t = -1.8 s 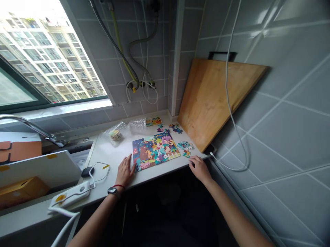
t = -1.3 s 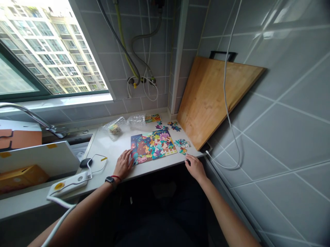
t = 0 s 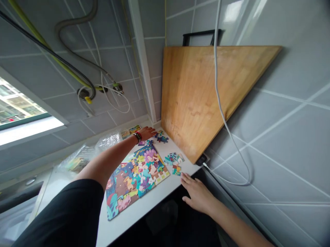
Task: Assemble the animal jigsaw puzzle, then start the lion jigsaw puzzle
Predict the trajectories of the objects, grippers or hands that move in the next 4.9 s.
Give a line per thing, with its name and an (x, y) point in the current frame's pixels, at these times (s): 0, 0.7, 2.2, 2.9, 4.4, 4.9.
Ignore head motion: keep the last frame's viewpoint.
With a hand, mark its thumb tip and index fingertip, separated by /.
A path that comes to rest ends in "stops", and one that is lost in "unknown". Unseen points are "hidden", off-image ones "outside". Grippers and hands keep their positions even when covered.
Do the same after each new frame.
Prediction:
dark blue jigsaw piece with orange patch: hidden (154, 132) (112, 164) (110, 162) (120, 162) (120, 163)
left hand: (152, 136)/(157, 136) (155, 134)/(155, 130) (112, 170)/(114, 160) (108, 168)/(113, 161) (114, 169)/(118, 163) (116, 170)/(119, 163)
right hand: (185, 199)/(178, 180) (185, 200)/(179, 180) (181, 198)/(181, 179) (112, 160)/(113, 152) (125, 157)/(122, 156) (124, 161)/(122, 162)

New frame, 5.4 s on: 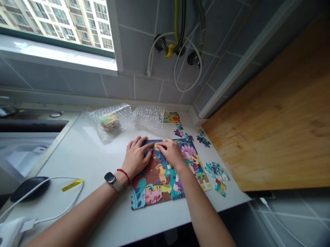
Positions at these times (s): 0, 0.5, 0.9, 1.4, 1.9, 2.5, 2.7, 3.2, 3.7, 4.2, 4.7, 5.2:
yellow and teal jigsaw piece: hidden hidden hidden hidden (200, 129) (179, 136) (169, 141) (167, 142) (165, 139) (167, 142) (174, 182) (223, 200)
left hand: (151, 150)/(153, 144) (147, 145)/(149, 137) (146, 147)/(151, 145) (145, 146)/(151, 145) (144, 145)/(150, 145) (145, 145)/(151, 145) (144, 146)/(151, 145) (145, 145)/(151, 145) (145, 145)/(151, 145) (145, 145)/(151, 145) (145, 146)/(151, 144) (144, 146)/(148, 144)
right hand: (158, 146)/(155, 145) (198, 132)/(186, 135) (208, 113)/(202, 120) (194, 130)/(198, 131) (196, 127)/(199, 128) (178, 137)/(180, 134) (170, 142)/(174, 140) (168, 141)/(165, 139) (166, 140)/(163, 138) (167, 143)/(166, 140) (170, 183)/(174, 176) (223, 202)/(226, 204)

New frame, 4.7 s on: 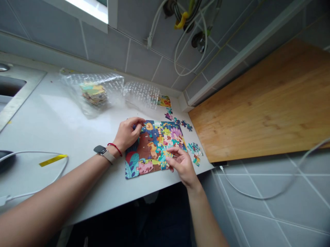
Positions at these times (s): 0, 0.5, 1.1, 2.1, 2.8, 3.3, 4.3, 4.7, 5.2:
yellow and teal jigsaw piece: (167, 155) (201, 167) (189, 160) (183, 124) (168, 122) (166, 124) (166, 130) (165, 132) (164, 134)
left hand: (140, 124)/(145, 123) (139, 123)/(142, 122) (146, 126)/(145, 124) (153, 130)/(151, 123) (160, 126)/(161, 123) (158, 127)/(159, 122) (161, 132)/(165, 128) stops
right hand: (165, 156)/(166, 150) (202, 168)/(202, 169) (192, 165)/(187, 162) (193, 118)/(179, 123) (171, 127)/(167, 125) (170, 128)/(169, 123) (169, 132)/(167, 129) (167, 136)/(164, 127) (167, 138)/(166, 133)

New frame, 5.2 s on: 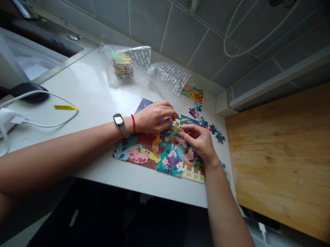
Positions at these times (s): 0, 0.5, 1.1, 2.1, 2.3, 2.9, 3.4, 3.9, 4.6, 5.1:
yellow and teal jigsaw piece: (176, 127) (180, 127) (180, 125) (199, 177) (197, 176) (198, 171) (198, 169) stops
left hand: (172, 120)/(179, 121) (177, 128)/(180, 126) (178, 126)/(182, 120) (175, 120)/(177, 122) stops
right hand: (178, 133)/(180, 128) (182, 130)/(182, 128) (179, 132)/(178, 125) (201, 187)/(201, 180) (200, 185)/(198, 180) (203, 187)/(193, 175) (201, 185)/(194, 174) (198, 185)/(190, 173) (197, 182)/(191, 170) (201, 185)/(191, 171)

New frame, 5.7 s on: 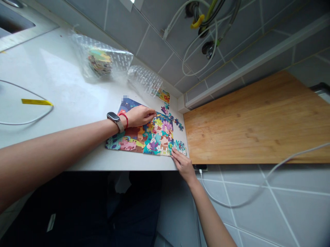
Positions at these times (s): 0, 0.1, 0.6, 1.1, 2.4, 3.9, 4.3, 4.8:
dark teal and purple jigsaw piece: (177, 122) (177, 122) (177, 122) (177, 122) (175, 116) (169, 160) (171, 163) (176, 164)
left hand: (155, 116)/(154, 118) (155, 116)/(154, 118) (155, 115)/(155, 118) (152, 105)/(154, 106) (151, 106)/(155, 108) (150, 109)/(154, 111) (150, 114)/(152, 117) (152, 119)/(150, 121)
right hand: (173, 157)/(169, 152) (173, 157)/(169, 152) (173, 157)/(169, 153) (167, 131)/(168, 123) (170, 119)/(171, 114) (167, 161)/(167, 164) stops

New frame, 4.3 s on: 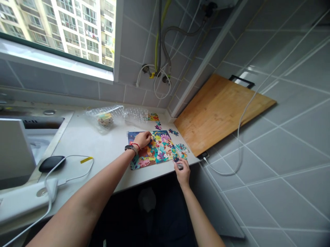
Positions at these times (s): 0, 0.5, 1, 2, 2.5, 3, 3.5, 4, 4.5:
dark teal and purple jigsaw piece: (177, 161) (180, 160) (183, 161) (155, 159) (154, 159) (173, 137) (170, 125) (168, 131) (167, 129)
left hand: (150, 136)/(151, 137) (152, 139)/(152, 140) (157, 137)/(154, 139) (143, 165)/(147, 160) (143, 166)/(144, 164) (142, 163)/(145, 161) (140, 162)/(143, 158) (149, 157)/(155, 154) (161, 133)/(162, 133)
right hand: (177, 162)/(177, 164) (177, 163)/(177, 165) (178, 164)/(179, 165) (153, 164)/(151, 160) (152, 165)/(150, 162) (170, 141)/(170, 139) (168, 128)/(168, 126) (164, 135)/(163, 131) (166, 131)/(165, 130)

